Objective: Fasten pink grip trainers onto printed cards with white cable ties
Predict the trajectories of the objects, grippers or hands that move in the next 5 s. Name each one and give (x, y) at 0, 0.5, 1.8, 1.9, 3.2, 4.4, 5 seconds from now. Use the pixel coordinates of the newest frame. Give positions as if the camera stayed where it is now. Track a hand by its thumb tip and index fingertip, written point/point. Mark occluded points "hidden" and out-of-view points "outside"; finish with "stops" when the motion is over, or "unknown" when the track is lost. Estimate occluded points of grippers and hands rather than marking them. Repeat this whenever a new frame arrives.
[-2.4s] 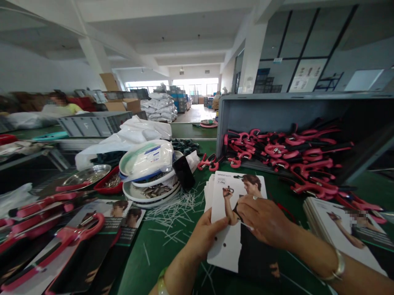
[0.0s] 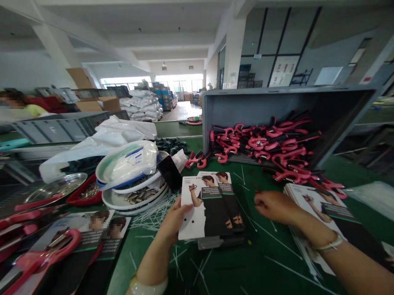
printed backing card: (205, 206) (205, 204) (212, 204) (212, 203) (228, 183) (214, 195) (217, 200)
white cable tie: hidden hidden hidden hidden (223, 192) (202, 206) (216, 209)
left hand: (195, 204)/(191, 191) (197, 215)/(194, 197) (201, 222)/(197, 193) (201, 221)/(198, 193) (226, 194)/(224, 198) (206, 204)/(206, 208) (203, 209)/(198, 195)
right hand: (257, 205)/(255, 206) (265, 213)/(263, 216) (228, 216)/(225, 222) (223, 216)/(222, 221) (245, 207)/(238, 196) (223, 221)/(215, 215) (254, 169)/(251, 164)

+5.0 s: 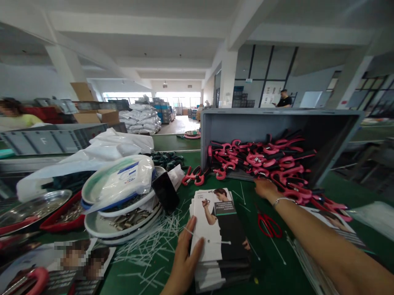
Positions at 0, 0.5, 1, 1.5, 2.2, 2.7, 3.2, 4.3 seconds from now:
pink and black grip trainer: (223, 173) (218, 171) (231, 179) (207, 230) (214, 240) (220, 234) (222, 234) (217, 234)
white cable tie: (215, 242) (215, 242) (215, 242) hidden hidden hidden hidden (218, 223)
left hand: (202, 237)/(196, 218) (212, 260)/(200, 223) (214, 256)/(203, 223) (213, 257)/(192, 219) (212, 255)/(205, 233) (219, 203)/(217, 199) (226, 210)/(223, 210) (217, 206)/(219, 206)
right hand: (255, 187)/(251, 181) (220, 177)/(219, 175) (230, 159)/(228, 164) (218, 198)/(219, 200) (221, 216)/(219, 219) (224, 227)/(225, 210) (240, 245)/(232, 228) (224, 231)/(221, 228)

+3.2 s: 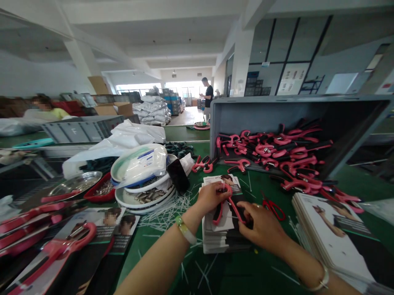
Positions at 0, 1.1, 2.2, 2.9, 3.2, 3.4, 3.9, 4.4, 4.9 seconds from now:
white cable tie: hidden (224, 199) (225, 193) (224, 192) (223, 192) (221, 191) (219, 189) hidden hidden
left hand: (232, 193)/(229, 193) (223, 189)/(225, 189) (223, 191)/(226, 193) (222, 193)/(227, 194) (221, 194)/(225, 191) (221, 192)/(223, 193) (225, 192)/(229, 194) (220, 198)/(220, 193) (221, 196)/(220, 191)
right hand: (242, 220)/(237, 207) (229, 207)/(226, 206) (229, 194)/(228, 199) (227, 193)/(227, 198) (225, 192)/(227, 199) (224, 194)/(226, 199) (222, 195)/(218, 190) (226, 204)/(224, 209) (228, 207)/(226, 212)

